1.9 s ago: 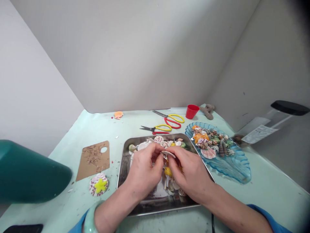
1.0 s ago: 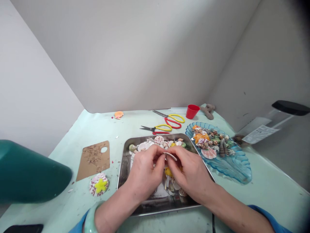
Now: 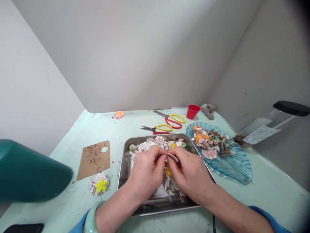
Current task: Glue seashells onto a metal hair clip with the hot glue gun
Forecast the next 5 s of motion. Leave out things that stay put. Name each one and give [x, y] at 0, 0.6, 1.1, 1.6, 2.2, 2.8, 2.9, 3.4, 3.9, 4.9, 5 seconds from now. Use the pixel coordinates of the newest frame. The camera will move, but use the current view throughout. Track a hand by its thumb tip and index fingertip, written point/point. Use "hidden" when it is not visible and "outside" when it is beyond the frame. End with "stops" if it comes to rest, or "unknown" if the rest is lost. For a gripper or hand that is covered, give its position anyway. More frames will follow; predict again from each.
small white seashell: [171, 155] [169, 154] [167, 155] [164, 153] stops
left hand: [164, 156]/[169, 158] [163, 156]/[167, 154] [160, 157]/[165, 154] [159, 154]/[164, 153] [160, 156]/[167, 154] [161, 155]/[166, 156] [162, 155]/[167, 155] [161, 157]/[165, 154] [161, 156]/[165, 156] [162, 157]/[169, 156] [162, 157]/[169, 156]

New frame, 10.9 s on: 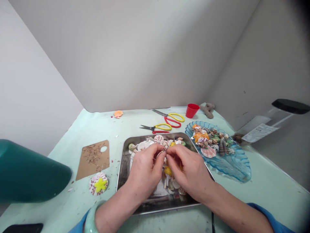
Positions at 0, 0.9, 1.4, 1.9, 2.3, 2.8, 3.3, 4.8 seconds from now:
left hand: [163, 153]/[167, 152] [161, 154]/[166, 154] [165, 155]/[167, 148] [166, 154]/[169, 151] [165, 153]/[169, 149] [166, 155]/[171, 150] [166, 152]/[174, 148] [170, 158]/[173, 148]
right hand: [170, 156]/[168, 158] [170, 157]/[169, 161] [172, 155]/[170, 159] [172, 155]/[170, 158] [172, 155]/[170, 158] [173, 154]/[170, 157] [173, 155]/[172, 156] [172, 149]/[171, 152]

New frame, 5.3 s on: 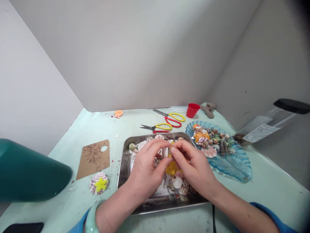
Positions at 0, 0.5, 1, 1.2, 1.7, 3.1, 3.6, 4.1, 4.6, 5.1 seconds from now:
left hand: [168, 157]/[174, 147] [168, 157]/[173, 147] [165, 157]/[173, 147] [164, 157]/[173, 147] [167, 158]/[173, 147] [174, 158]/[175, 149] [173, 156]/[175, 150] [170, 156]/[172, 161] [166, 152]/[170, 159] [166, 151]/[169, 159]
right hand: [172, 149]/[173, 155] [172, 149]/[174, 157] [171, 149]/[172, 158] [171, 149]/[172, 157] [171, 150]/[174, 158] [176, 153]/[173, 151] [176, 153]/[174, 154] [174, 157]/[171, 158] stops

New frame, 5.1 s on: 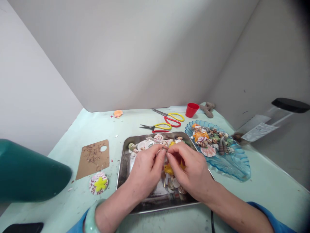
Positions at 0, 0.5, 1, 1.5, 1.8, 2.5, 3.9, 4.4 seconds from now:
left hand: [165, 151]/[168, 158] [164, 152]/[167, 158] [165, 151]/[168, 156] [165, 152]/[164, 161] [164, 151]/[163, 162] [165, 154]/[172, 151] [166, 154]/[170, 149] [164, 152]/[167, 154]

